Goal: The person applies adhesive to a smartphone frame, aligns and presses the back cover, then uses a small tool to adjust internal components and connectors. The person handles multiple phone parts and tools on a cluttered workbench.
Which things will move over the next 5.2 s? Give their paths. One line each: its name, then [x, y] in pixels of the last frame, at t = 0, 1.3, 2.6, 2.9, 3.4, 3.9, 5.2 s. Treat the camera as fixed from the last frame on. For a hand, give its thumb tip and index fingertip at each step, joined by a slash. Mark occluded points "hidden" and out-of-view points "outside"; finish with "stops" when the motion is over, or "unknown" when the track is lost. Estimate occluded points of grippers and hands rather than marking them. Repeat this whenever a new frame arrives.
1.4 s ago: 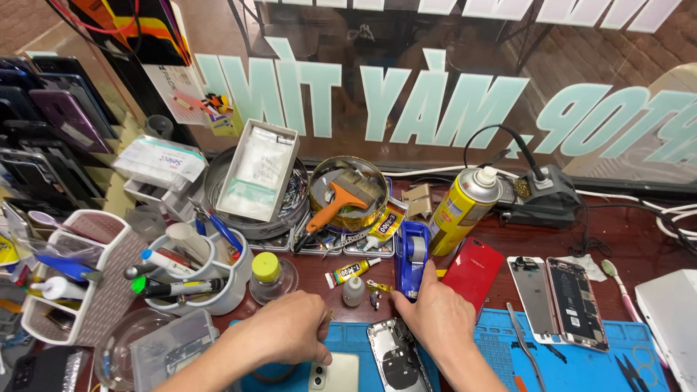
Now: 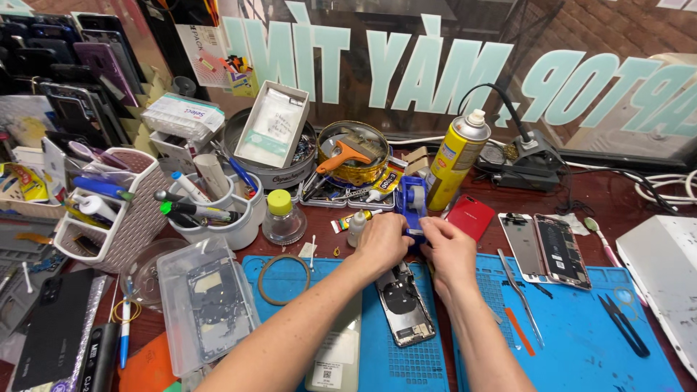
smartphone frame with black charging coil: [403, 305] [403, 305] [374, 268] [372, 282] [396, 315] [396, 317] [399, 309]
left hand: [413, 242]/[404, 231] [393, 241]/[398, 235] [388, 313]/[374, 275] [378, 303]/[378, 277] [400, 324]/[413, 307] [400, 325]/[409, 304] [398, 323]/[407, 311]
right hand: [425, 222]/[422, 220] [442, 249]/[436, 261] [436, 292]/[427, 293] [424, 299]/[417, 293] [413, 324]/[411, 277] [414, 320]/[412, 279] [410, 316]/[412, 274]

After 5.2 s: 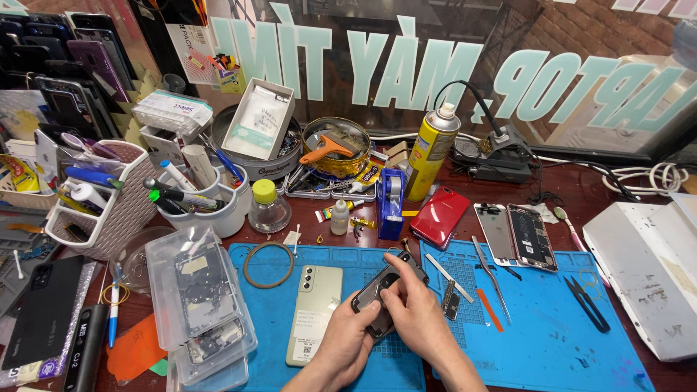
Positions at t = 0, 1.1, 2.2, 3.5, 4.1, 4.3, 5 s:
smartphone frame with black charging coil: [382, 296] [389, 267] [400, 243] [395, 240] [392, 250] [389, 253] [402, 258]
left hand: [375, 301]/[385, 290] [372, 278]/[386, 265] [388, 248]/[386, 245] [385, 248]/[385, 239] [384, 241]/[377, 223] [383, 235]/[381, 223] [384, 236]/[401, 235]
right hand: [386, 293]/[388, 256] [415, 268]/[406, 270] [398, 254]/[401, 233] [404, 249]/[402, 234] [407, 247]/[398, 246] [407, 247]/[398, 250] [410, 244]/[390, 241]

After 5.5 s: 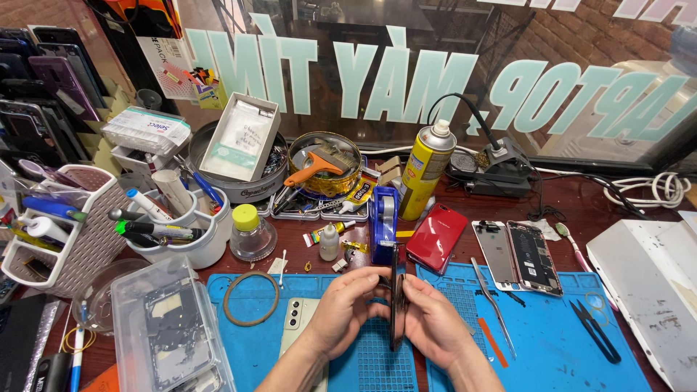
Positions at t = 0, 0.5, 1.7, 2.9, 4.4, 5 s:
smartphone frame with black charging coil: [394, 297] [383, 303] [372, 300] [374, 298] [375, 330] [378, 325]
left hand: [373, 276]/[393, 275] [382, 293]/[382, 281] [365, 287]/[368, 278] [365, 282]/[372, 273] [376, 312]/[381, 285] [376, 311]/[381, 286]
right hand: [407, 281]/[386, 275] [416, 262]/[405, 259] [385, 246]/[380, 248] [405, 265]/[400, 259] [390, 311]/[371, 255] [390, 310]/[373, 250]

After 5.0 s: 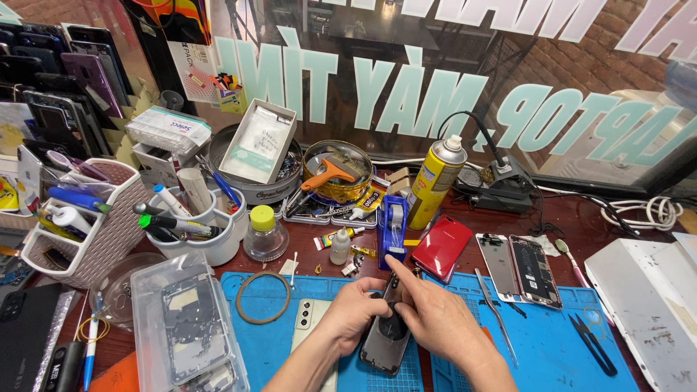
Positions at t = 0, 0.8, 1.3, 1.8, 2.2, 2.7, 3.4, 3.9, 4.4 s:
smartphone frame with black charging coil: [390, 324] [398, 312] [409, 307] [395, 302] [385, 314] [382, 317] [375, 300] [377, 317] [383, 324]
left hand: [388, 311]/[392, 289] [394, 292]/[394, 276] [402, 297]/[411, 295] [387, 282]/[395, 280] [384, 285]/[394, 278] [381, 290]/[390, 282] [376, 275]/[382, 269] [377, 289]/[379, 273] [379, 298]/[382, 280]
right hand: [403, 310]/[389, 252] [414, 292]/[411, 267] [430, 281]/[425, 258] [427, 275]/[413, 268] [413, 282]/[399, 276] [407, 286]/[394, 283] [400, 275]/[392, 273] [408, 263]/[409, 261] [373, 247]/[368, 239]

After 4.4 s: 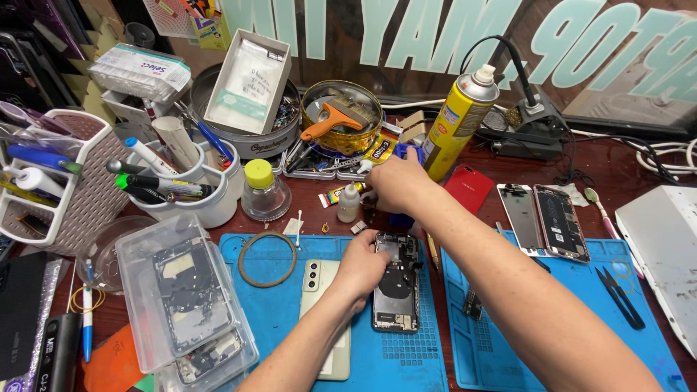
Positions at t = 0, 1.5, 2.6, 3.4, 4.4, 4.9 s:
small metal flex cable part: [369, 196] [394, 237] [391, 238] [394, 239] [396, 241] [406, 230]
small piece of yellow tape: hidden hidden [401, 237] [404, 238] [406, 240] [414, 228]
left hand: [391, 257]/[394, 237] [392, 243]/[399, 240] [403, 246]/[404, 244] [403, 252]/[404, 242] [398, 261]/[386, 217] [396, 241]/[393, 222]
right hand: [383, 202]/[378, 193] [414, 237]/[411, 232] [414, 241]/[412, 236] [416, 243]/[415, 231] [416, 241]/[415, 237] [426, 227]/[424, 226]

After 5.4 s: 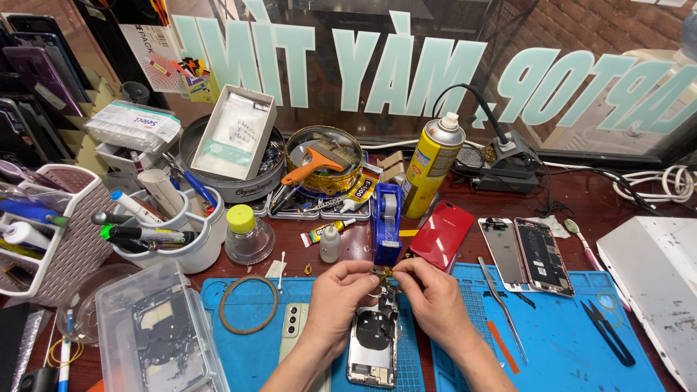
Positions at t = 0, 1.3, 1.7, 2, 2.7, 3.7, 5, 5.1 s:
small piece of yellow tape: [389, 272] [420, 258] [412, 257] [411, 258] [410, 259] [385, 279] [394, 277] [394, 276]
left hand: [375, 278]/[375, 268] [366, 283]/[368, 274] [368, 282]/[370, 273] [368, 288]/[371, 278] [370, 290]/[371, 279] [365, 294]/[364, 284] [364, 294]/[367, 280] [367, 295]/[373, 281]
right hand: [397, 275]/[398, 271] [431, 257]/[428, 262] [420, 263]/[417, 266] [416, 264]/[414, 266] [412, 267]/[411, 269] [393, 274]/[392, 278] [402, 272]/[404, 276] [404, 270]/[405, 274]

